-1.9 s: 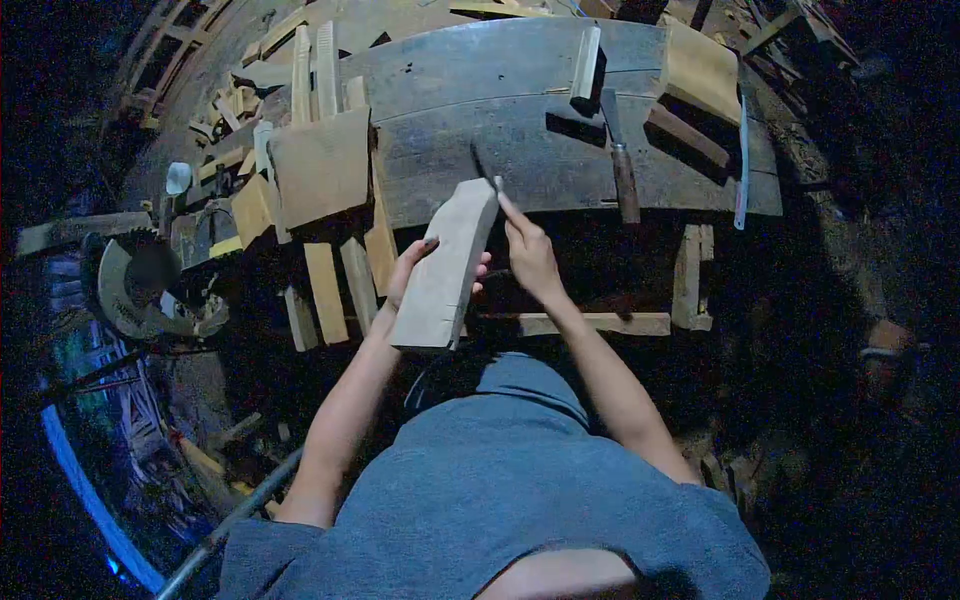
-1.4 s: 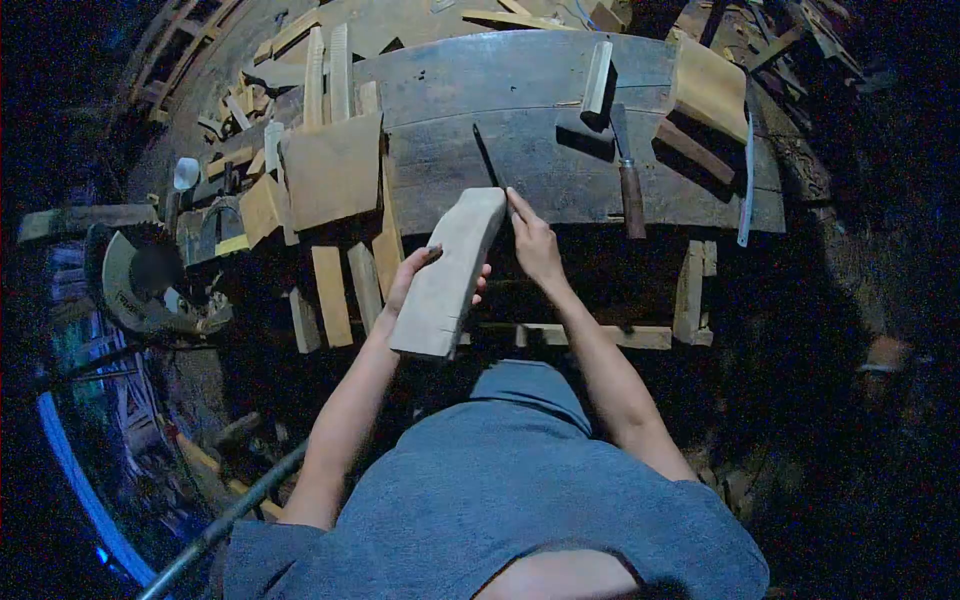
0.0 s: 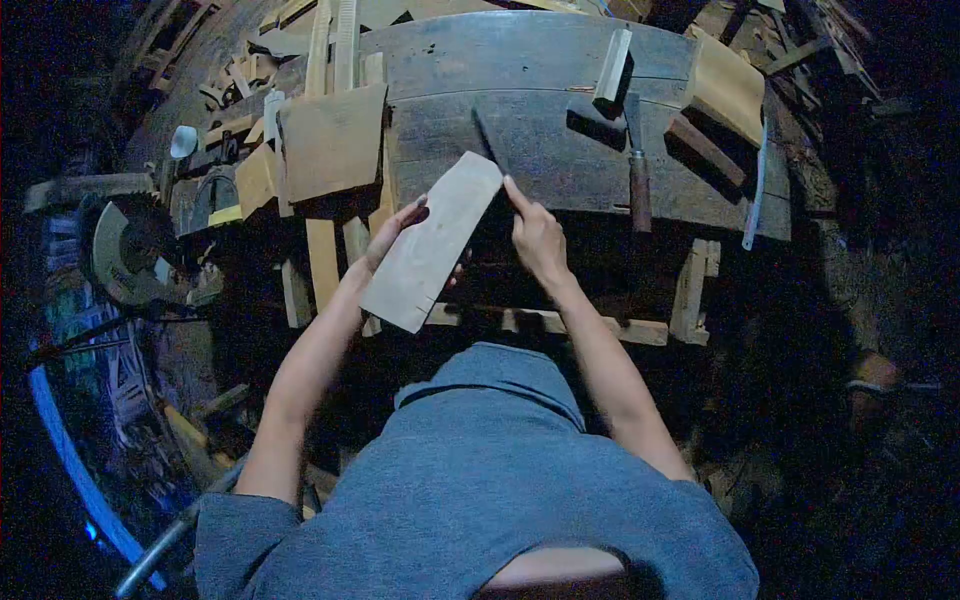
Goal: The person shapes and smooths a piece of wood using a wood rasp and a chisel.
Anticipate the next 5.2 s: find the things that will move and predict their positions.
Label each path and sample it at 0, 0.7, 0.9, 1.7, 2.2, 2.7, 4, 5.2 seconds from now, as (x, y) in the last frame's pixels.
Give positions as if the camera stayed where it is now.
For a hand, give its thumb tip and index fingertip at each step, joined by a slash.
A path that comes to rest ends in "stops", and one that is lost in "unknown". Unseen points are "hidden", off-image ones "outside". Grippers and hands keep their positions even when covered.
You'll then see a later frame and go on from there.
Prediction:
pale curved wooden workpiece: (432, 243) (434, 244) (434, 242) (453, 253) (455, 291) (450, 294) (449, 197) (449, 235)
wood rasp with wooden handle: (501, 169) (508, 171) (494, 156) (567, 132) (568, 146) (568, 146) (568, 146) (555, 176)
left hand: (424, 198)/(468, 226) (415, 201)/(467, 215) (422, 203)/(471, 220) (414, 243)/(468, 248) (419, 266)/(484, 277) (416, 258)/(483, 261) (399, 191)/(489, 186) (426, 216)/(480, 216)
right hand: (519, 219)/(508, 182) (529, 209)/(519, 176) (518, 207)/(505, 170) (562, 165)/(567, 147) (557, 189)/(540, 183) (495, 254)/(509, 205) (505, 298)/(495, 265) (564, 209)/(563, 175)

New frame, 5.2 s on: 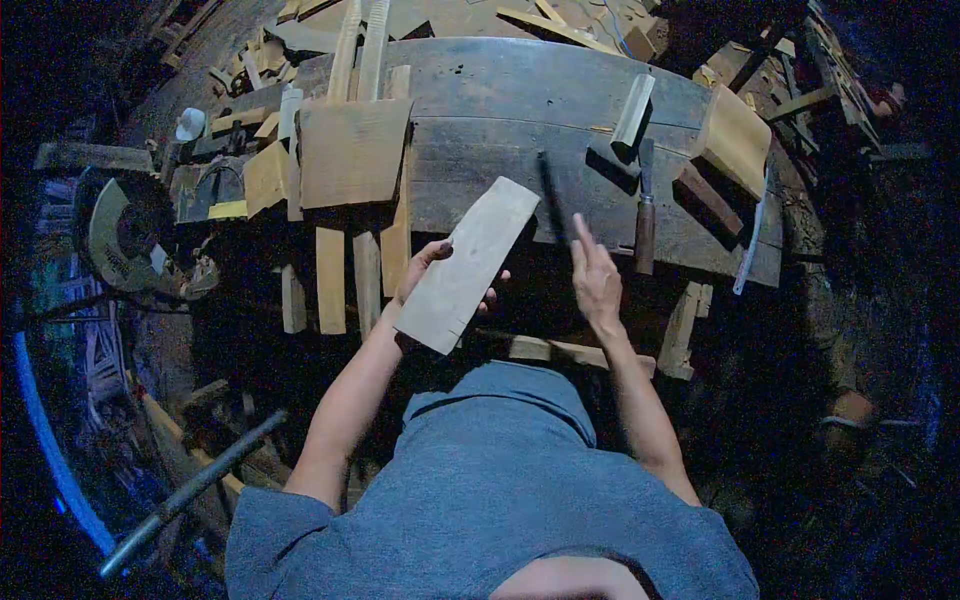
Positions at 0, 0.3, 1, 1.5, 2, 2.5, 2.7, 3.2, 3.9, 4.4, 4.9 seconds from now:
pale curved wooden workpiece: (468, 264) (463, 264) (467, 275) (469, 270) (468, 270) (483, 261) (485, 233) (467, 202) (519, 179) (510, 180) (505, 179)
wood rasp with wooden handle: (574, 217) (535, 193) (527, 218) (524, 189) (525, 207) (573, 215) (569, 212) (581, 207) (633, 209) (589, 206) (595, 197)
left hand: (449, 244)/(498, 249) (451, 235)/(496, 251) (488, 251)/(493, 254) (484, 234)/(491, 259) (475, 240)/(485, 256) (468, 263)/(478, 241) (469, 229)/(473, 216) (494, 224)/(517, 159) (538, 198)/(571, 175) (523, 216)/(553, 164) (524, 193)/(542, 162)
right hand: (576, 249)/(579, 216) (549, 243)/(543, 209) (547, 260)/(537, 223) (541, 242)/(531, 211) (543, 246)/(534, 215) (579, 242)/(579, 217) (577, 243)/(578, 216) (586, 241)/(589, 214) (621, 255)/(630, 229) (581, 260)/(590, 225) (592, 246)/(596, 214)

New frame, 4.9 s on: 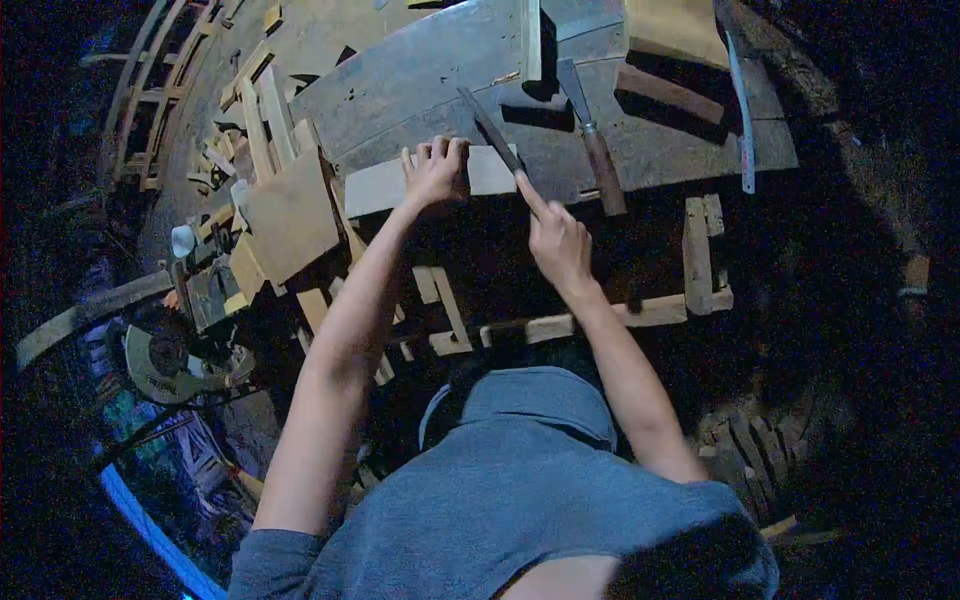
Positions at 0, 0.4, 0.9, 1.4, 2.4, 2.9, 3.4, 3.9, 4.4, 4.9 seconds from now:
wood rasp with wooden handle: (509, 159) (516, 174) (509, 159) (501, 87) (511, 156) (507, 156) (516, 165) (514, 146) (517, 157) (512, 140)
small dark flat block: (534, 99) (534, 99) (534, 99) (504, 98) (603, 63) stops
left hand: (459, 181)/(462, 142) (453, 185)/(458, 142) (456, 192)/(461, 144) (465, 198)/(465, 142) stops
right hand: (538, 210)/(524, 175) (542, 225)/(531, 187) (538, 209)/(525, 175) (518, 122)/(533, 102) (531, 198)/(524, 171) (527, 194)/(520, 169) (530, 200)/(524, 173) (531, 193)/(525, 169) (533, 196)/(526, 169) (530, 180)/(520, 154)

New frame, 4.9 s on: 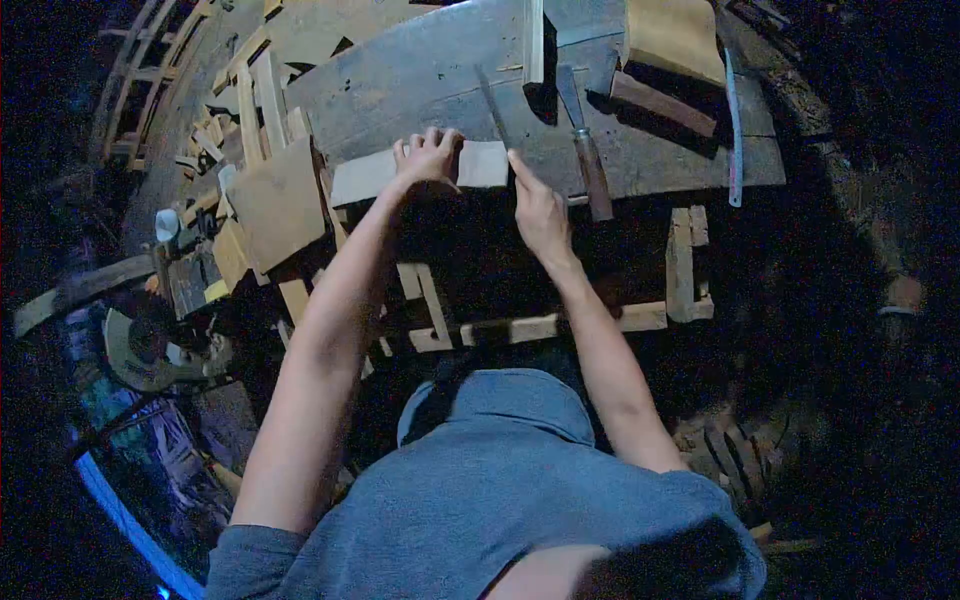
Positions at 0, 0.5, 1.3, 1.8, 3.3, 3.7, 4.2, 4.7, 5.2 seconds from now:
pale curved wooden workpiece: (420, 169) (419, 170) (419, 170) (420, 170) (417, 169) (420, 167) (422, 174) (419, 191) (417, 200)
wood rasp with wooden handle: (506, 141) (507, 161) (497, 146) (504, 158) (509, 171) (514, 167) (522, 187) (518, 181) (501, 185)
left hand: (454, 196)/(456, 135) (452, 192)/(455, 136) (452, 194)/(451, 133) (454, 192)/(454, 135) (454, 195)/(456, 134) (452, 193)/(457, 134) (457, 203)/(457, 144) (466, 182)/(468, 157) (452, 188)/(470, 171)
right hand: (521, 181)/(513, 155) (523, 198)/(516, 169) (519, 183)/(509, 157) (516, 187)/(510, 160) (517, 221)/(516, 188) (516, 212)/(518, 181) (527, 221)/(525, 189) (522, 215)/(527, 182) (525, 233)/(516, 199)

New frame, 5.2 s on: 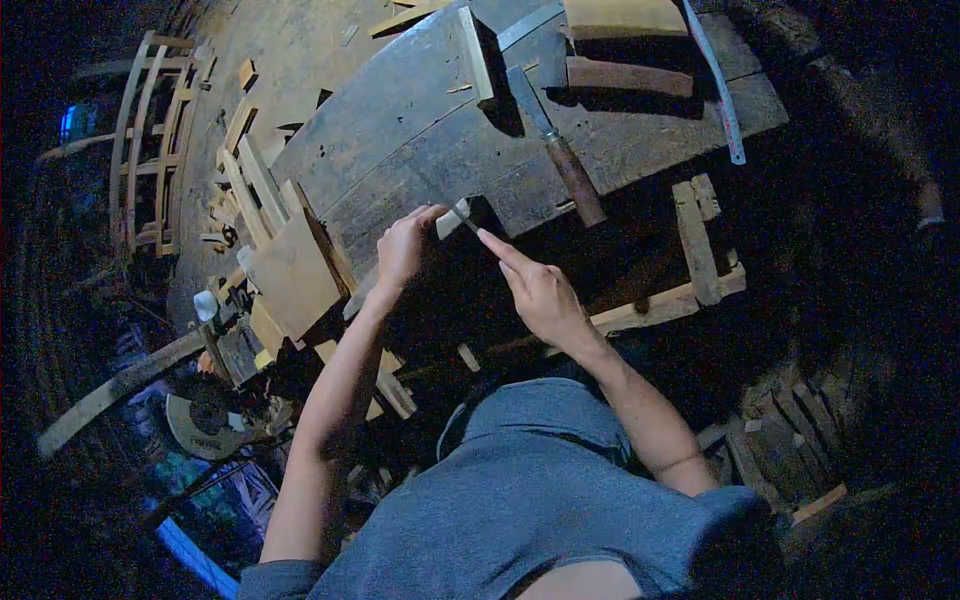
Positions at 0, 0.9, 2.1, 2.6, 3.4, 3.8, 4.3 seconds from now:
pale curved wooden workpiece: (405, 252) (416, 256) stops
wood rasp with wooden handle: (470, 223) (486, 212) (492, 225) (479, 207) (495, 232) (494, 231) (476, 203)
left hand: (435, 232)/(448, 210) (443, 232)/(450, 219) (455, 239)/(456, 222) stops
right hand: (505, 266)/(489, 232) (515, 243)/(499, 214) (530, 256)/(508, 230) (521, 240)/(501, 216) (529, 255)/(505, 228) (529, 256)/(506, 229) (519, 238)/(495, 213)

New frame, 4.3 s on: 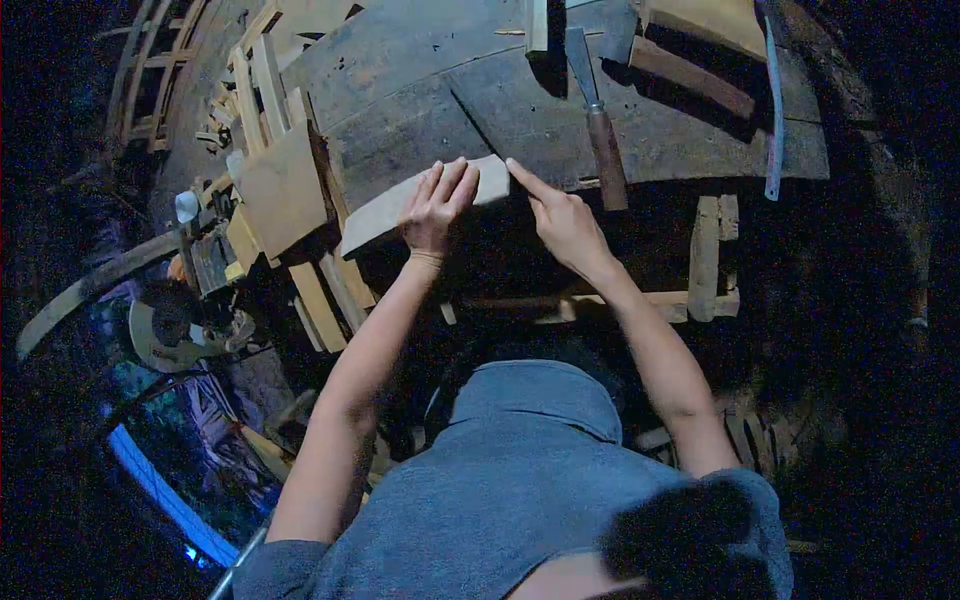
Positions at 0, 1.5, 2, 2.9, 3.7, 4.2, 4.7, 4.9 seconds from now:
wood rasp with wooden handle: (499, 154) (507, 172) (511, 188) (511, 157) (510, 181) (510, 155) (568, 198) (563, 227)
left hand: (468, 182)/(472, 168) (464, 179)/(468, 166) (460, 178)/(467, 165) (464, 176)/(471, 164) (461, 181)/(469, 164) (462, 177)/(471, 164) (469, 206)/(471, 173) (476, 230)/(470, 170)
right hand: (536, 203)/(517, 170) (537, 220)/(524, 183) (535, 234)/(525, 195) (533, 218)/(524, 184) (534, 230)/(524, 194) (526, 206)/(518, 171) (581, 242)/(576, 204) (579, 269)/(574, 231)

